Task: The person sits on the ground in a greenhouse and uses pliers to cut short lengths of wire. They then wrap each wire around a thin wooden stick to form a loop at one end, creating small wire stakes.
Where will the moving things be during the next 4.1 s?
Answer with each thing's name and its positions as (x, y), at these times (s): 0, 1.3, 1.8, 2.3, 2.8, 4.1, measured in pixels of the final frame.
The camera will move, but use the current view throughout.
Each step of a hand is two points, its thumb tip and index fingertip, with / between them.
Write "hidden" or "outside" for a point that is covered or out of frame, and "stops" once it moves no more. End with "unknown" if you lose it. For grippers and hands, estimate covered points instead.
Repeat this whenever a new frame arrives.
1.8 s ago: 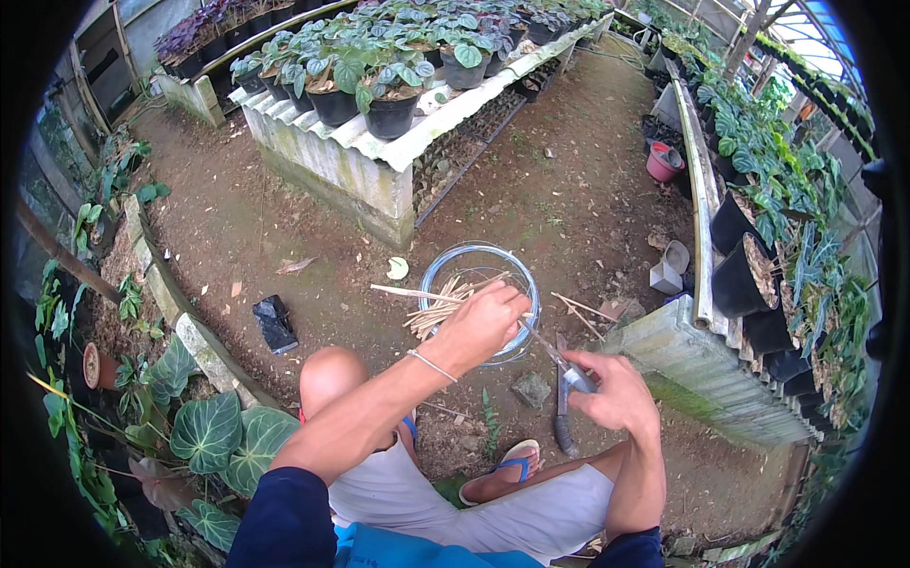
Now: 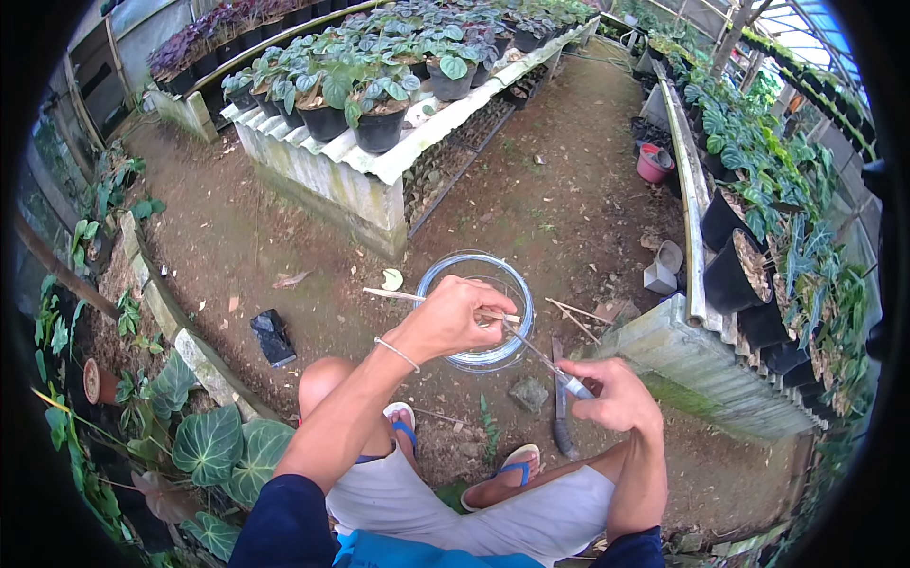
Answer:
metal pliers: (562, 375) (580, 362) (583, 332) (603, 322) (596, 319) (603, 315)
wire ring with wooden sticks: (476, 310) (469, 301) (529, 345) (542, 339) (535, 356) (552, 353)
left hand: (498, 325)/(512, 309) (491, 315)/(507, 294) (533, 358)/(548, 339) (531, 337)/(541, 323) (532, 343)/(544, 340) (543, 352)/(556, 342)
right hand: (575, 410)/(563, 367) (580, 390)/(571, 353) (556, 343)/(572, 322) (568, 337)/(585, 318) (565, 345)/(578, 326) (574, 349)/(582, 329)

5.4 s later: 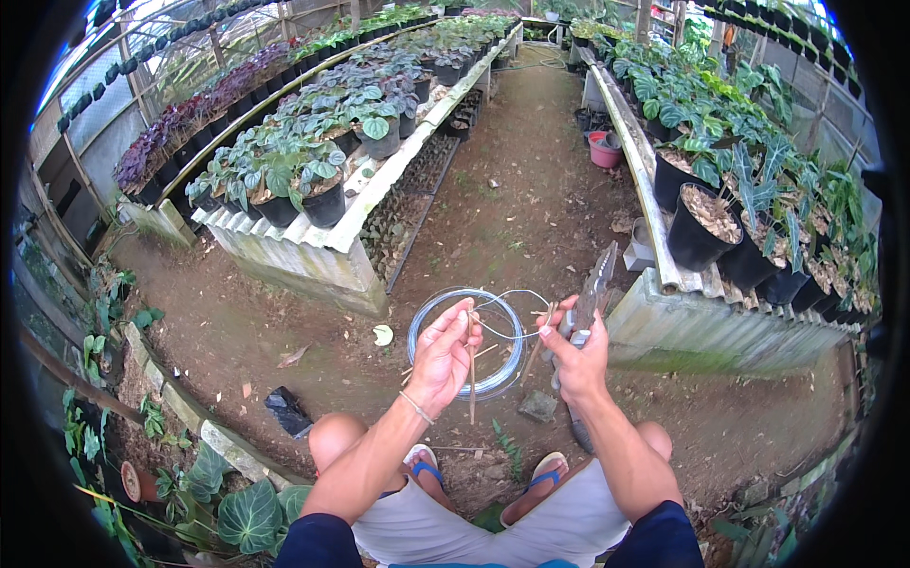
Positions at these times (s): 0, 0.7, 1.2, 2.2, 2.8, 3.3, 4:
metal pliers: (589, 304) (582, 305) (583, 307) (518, 368) (495, 451) stops
wire ring with wooden sticks: (508, 317) (506, 321) (507, 322) (438, 308) (438, 320) (442, 314) (449, 321)
wire ring with wooden sticks: (581, 315) (581, 315) (581, 315) (581, 315) (581, 315) (581, 315) (544, 294)
left hand: (460, 316)/(468, 302) (455, 317)/(463, 303) (455, 317)/(464, 303) (397, 296)/(404, 283) (407, 300)/(414, 291) (421, 304)/(427, 295) (434, 312)/(439, 305)
right hand: (543, 330)/(564, 306) (539, 335)/(558, 311) (539, 337)/(558, 312) (506, 380)/(515, 370) (517, 399)/(522, 399) (576, 329)/(584, 322) (570, 344)/(576, 334)

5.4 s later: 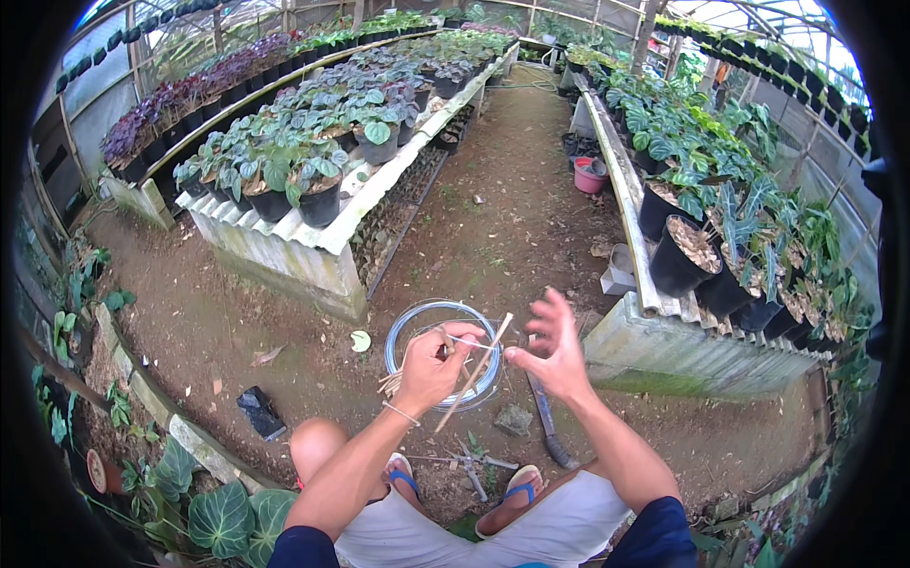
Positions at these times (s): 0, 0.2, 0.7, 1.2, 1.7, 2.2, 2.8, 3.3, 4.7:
wire ring with wooden sticks: (469, 352) (470, 358) (468, 338) (468, 338) (476, 339) (476, 341) (472, 354) (454, 352) (441, 335)
wire ring with wooden sticks: (500, 348) (496, 355) (522, 333) (522, 335) (531, 336) (530, 336) (567, 322) (547, 336) (547, 389)
left hand: (473, 338)/(478, 336) (472, 342)/(477, 339) (472, 340)/(475, 336) (460, 330)/(467, 328) (468, 337)/(476, 329) (472, 342)/(476, 329) (451, 346)/(453, 322) (442, 337)/(442, 316) (429, 333)/(429, 312)
right hand: (522, 346)/(542, 306) (492, 365)/(502, 324) (548, 326)/(547, 318) (550, 335)/(547, 326) (559, 333)/(551, 325) (560, 330)/(551, 324) (601, 301)/(589, 298) (575, 312)/(568, 313) (487, 388)/(490, 381)

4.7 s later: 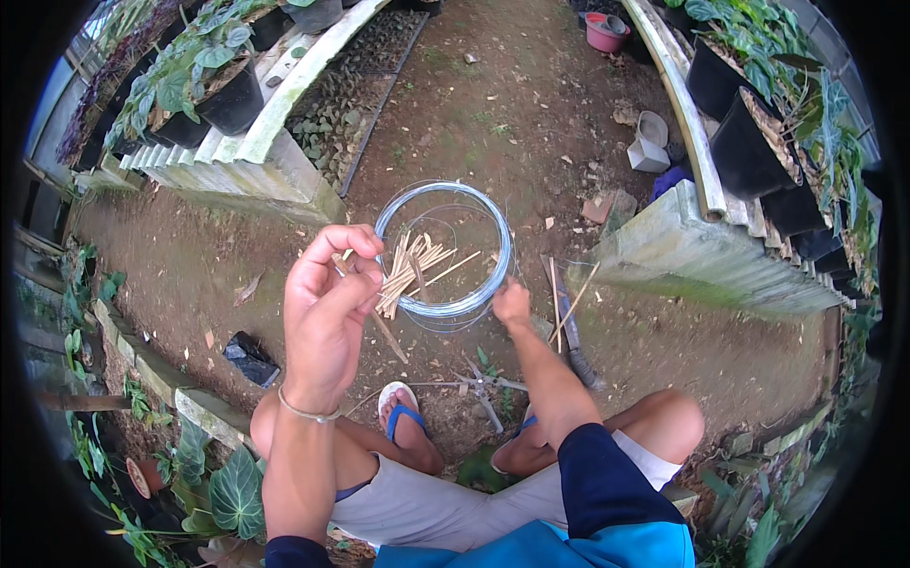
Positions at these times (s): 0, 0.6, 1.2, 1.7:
wire ring with wooden sticks: (395, 281) (417, 275) (413, 279) (414, 291)
left hand: (375, 279)/(369, 244) (401, 282)/(392, 255) (396, 279)/(389, 248) (384, 280)/(379, 244)
right hand: (497, 289)/(501, 279) (531, 286)/(531, 287) (531, 282)/(532, 284) (608, 152)/(609, 160)

